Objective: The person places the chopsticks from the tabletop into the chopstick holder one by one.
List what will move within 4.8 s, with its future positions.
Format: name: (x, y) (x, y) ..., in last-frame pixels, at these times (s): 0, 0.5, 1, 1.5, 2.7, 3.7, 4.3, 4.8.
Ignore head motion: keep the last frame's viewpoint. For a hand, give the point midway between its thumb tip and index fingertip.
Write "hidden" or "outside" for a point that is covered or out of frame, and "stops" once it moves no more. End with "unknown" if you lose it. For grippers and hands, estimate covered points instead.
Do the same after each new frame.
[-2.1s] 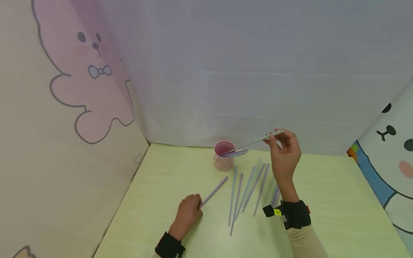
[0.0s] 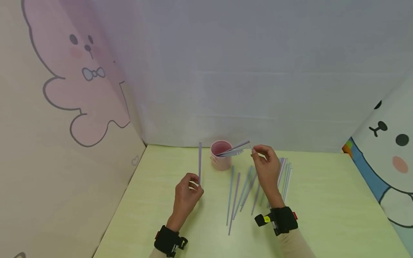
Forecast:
purple chopstick: (200, 169) (197, 168) (195, 159) (197, 150) (204, 133) (210, 149) stops
white chopstick: (288, 189) (288, 189) (288, 189) (288, 189) (293, 195) (298, 196) (302, 198) (296, 192)
left hand: (199, 183) (198, 179) (196, 169) (199, 160) (208, 142) (208, 147) (201, 159) (203, 165)
right hand: (254, 150) (279, 158) (294, 172) (293, 176) (292, 183) (296, 191) (296, 190) (291, 176)

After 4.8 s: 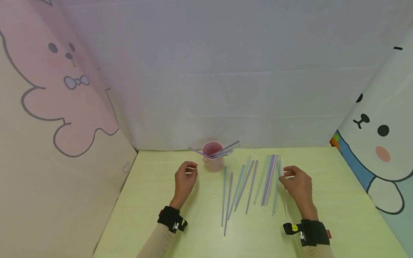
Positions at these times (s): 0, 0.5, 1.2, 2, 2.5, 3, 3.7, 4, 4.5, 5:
white chopstick: (285, 188) (275, 179) (256, 179) (228, 178) (225, 179) (223, 176) (206, 159) (198, 151) (194, 144) (197, 145)
left hand: (195, 167) (202, 166) (214, 163) (221, 164) (222, 166) (219, 162) (198, 145) (189, 138) (183, 135) (186, 137)
right hand: (282, 173) (275, 169) (254, 170) (227, 176) (224, 176) (229, 177) (272, 179) (280, 182) (279, 185) (280, 186)

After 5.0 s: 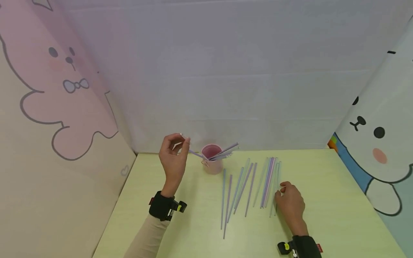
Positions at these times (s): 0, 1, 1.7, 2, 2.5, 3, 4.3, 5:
white chopstick: (196, 148) (201, 153) stops
mint green chopstick: (278, 187) (281, 188) (284, 191) (284, 190) (273, 187) (268, 181) (231, 178) (229, 178)
left hand: (185, 139) (196, 149) (191, 155) (191, 159) (202, 164) (211, 166) (222, 166) (221, 167)
right hand: (279, 188) (282, 195) (284, 198) (284, 197) (274, 194) (268, 187) (236, 187) (237, 186)

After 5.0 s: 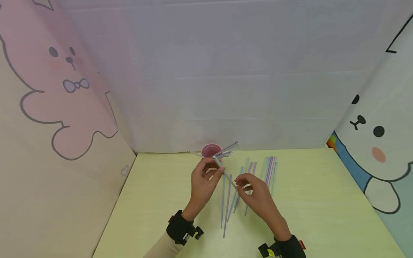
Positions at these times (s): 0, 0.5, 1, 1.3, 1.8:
mint green chopstick: (228, 177) (217, 173) (206, 164) (199, 158) (192, 152)
left hand: (220, 166) (208, 162) (196, 155) (188, 150) (182, 147)
right hand: (237, 185) (263, 182) (272, 187) (272, 191) (271, 190)

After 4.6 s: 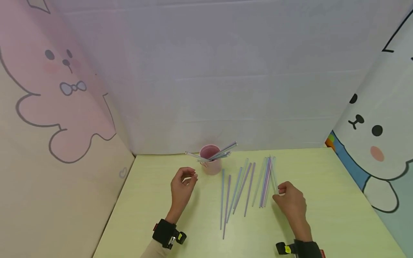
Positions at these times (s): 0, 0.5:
mint green chopstick: (276, 186) (259, 183)
left hand: (195, 173) (207, 179)
right hand: (276, 193) (261, 190)

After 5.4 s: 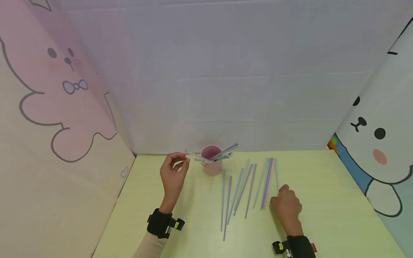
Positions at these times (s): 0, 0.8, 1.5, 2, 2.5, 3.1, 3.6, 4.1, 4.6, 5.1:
mint green chopstick: hidden (280, 188) (270, 181) (255, 180) (238, 180) (224, 184) (221, 186) (219, 183) (206, 166) (193, 157)

